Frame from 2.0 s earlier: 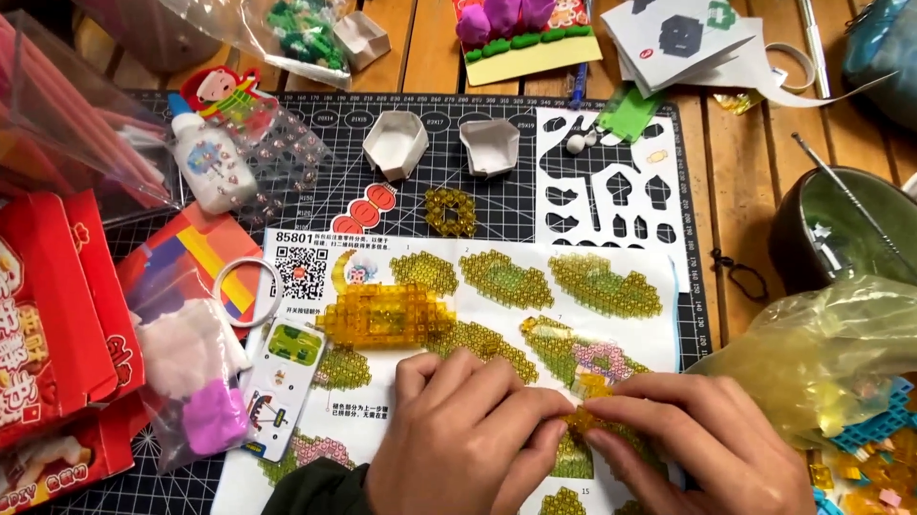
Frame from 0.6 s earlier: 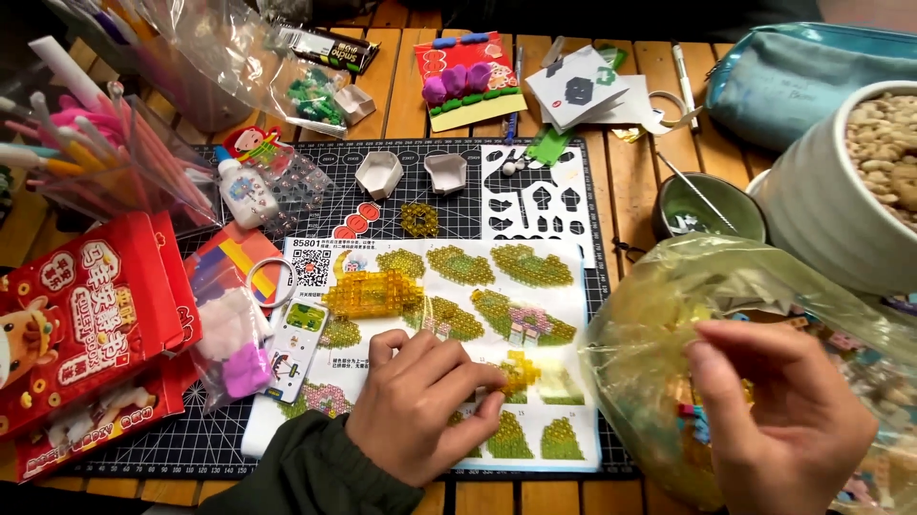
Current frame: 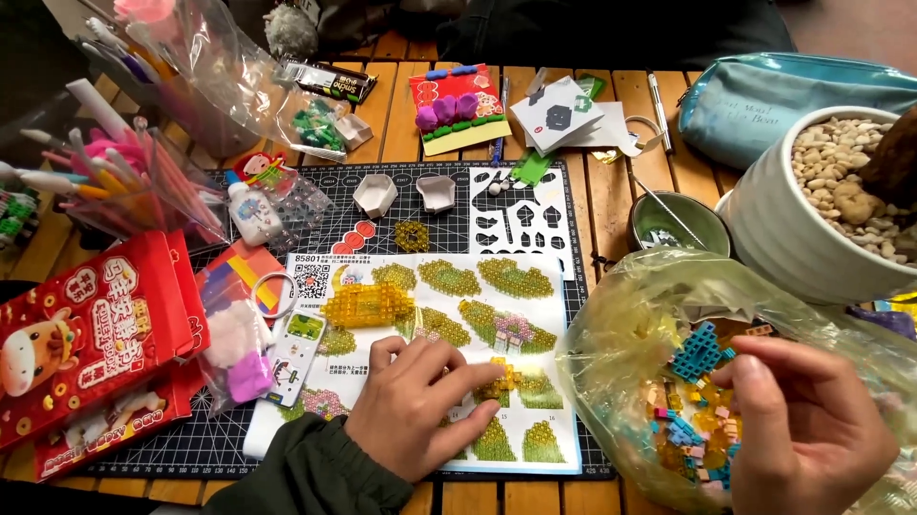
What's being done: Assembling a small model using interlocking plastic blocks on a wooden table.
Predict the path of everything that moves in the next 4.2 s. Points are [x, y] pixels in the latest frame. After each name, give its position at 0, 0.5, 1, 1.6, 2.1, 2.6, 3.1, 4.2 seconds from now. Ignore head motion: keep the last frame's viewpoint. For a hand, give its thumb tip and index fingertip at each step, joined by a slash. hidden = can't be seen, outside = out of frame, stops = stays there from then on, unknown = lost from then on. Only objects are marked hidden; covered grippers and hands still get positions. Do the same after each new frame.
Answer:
left hand: [493, 404]/[497, 375] [500, 402]/[487, 402] [489, 399]/[491, 385] [477, 405]/[492, 369] [492, 406]/[514, 369] [506, 400]/[513, 374] [504, 394]/[494, 393] [497, 393]/[491, 377]
right hand: [750, 353]/[741, 340] [576, 383]/[559, 386] [635, 360]/[598, 367] [804, 379]/[763, 350] [804, 383]/[778, 372] [789, 348]/[770, 338] [770, 331]/[748, 320] [853, 399]/[810, 391]

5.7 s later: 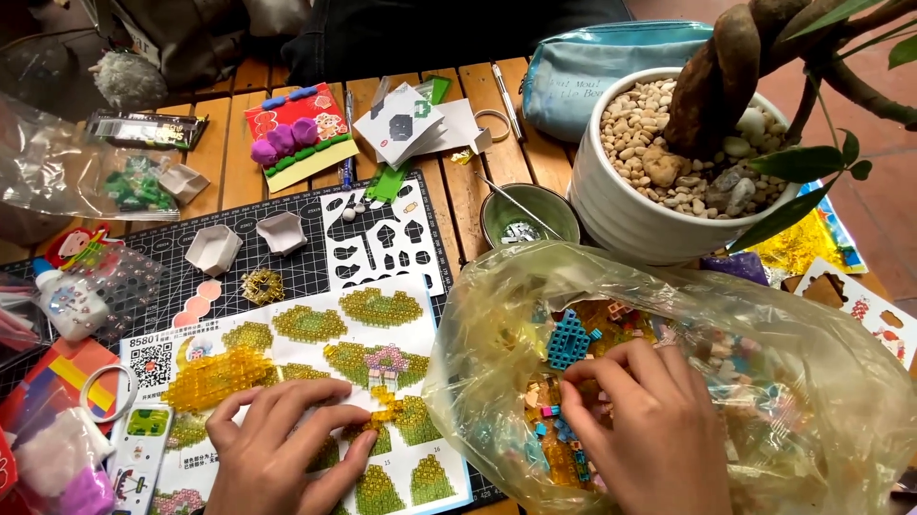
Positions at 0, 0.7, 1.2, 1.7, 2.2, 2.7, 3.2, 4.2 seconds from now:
small translucent yellow block assembly: [381, 415] [381, 416] [382, 415] [382, 416] [383, 425] [374, 435] stops
tiny translucent yellow brick: hidden hidden hidden hidden hidden hidden [369, 427] [311, 395]
left hand: [372, 438]/[367, 425] [372, 438]/[366, 424] [370, 438]/[365, 426] [374, 439]/[367, 425] [367, 443]/[350, 424] [335, 375]/[333, 351] [352, 436]/[363, 376] [296, 418]/[312, 382]
right hand: [568, 388]/[576, 381] [584, 399]/[591, 377] [574, 392]/[573, 375] [605, 385]/[592, 372] [393, 449]/[385, 435] [384, 423]/[375, 403] [382, 447]/[381, 402] [337, 405]/[331, 373]

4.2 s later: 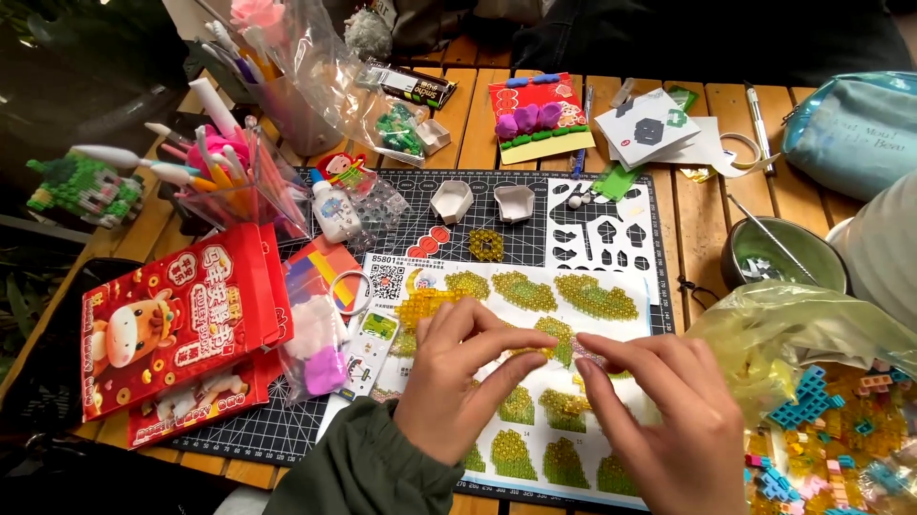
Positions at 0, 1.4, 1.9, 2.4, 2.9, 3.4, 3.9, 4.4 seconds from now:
tiny translucent yellow brick: [552, 348] [568, 391] [564, 394] [562, 394] hidden hidden hidden hidden
left hand: [539, 363]/[551, 337] [566, 400]/[565, 373] [544, 414]/[550, 390] [550, 406]/[553, 397] [548, 396]/[554, 389] stops
right hand: [578, 365]/[580, 335] [574, 397]/[568, 395] [582, 418]/[578, 394] [572, 413]/[572, 394] [573, 399]/[562, 379] [568, 389]/[565, 379] stops

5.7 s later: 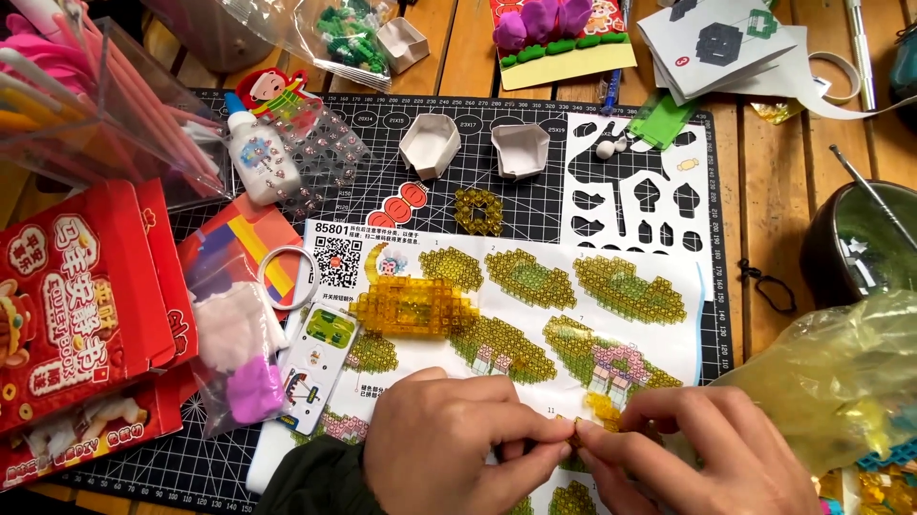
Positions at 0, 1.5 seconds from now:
small translucent yellow block assembly: [576, 438] [607, 425]
left hand: [564, 438]/[567, 437] [566, 424]/[577, 412]
right hand: [596, 412]/[599, 435] outside/[598, 452]

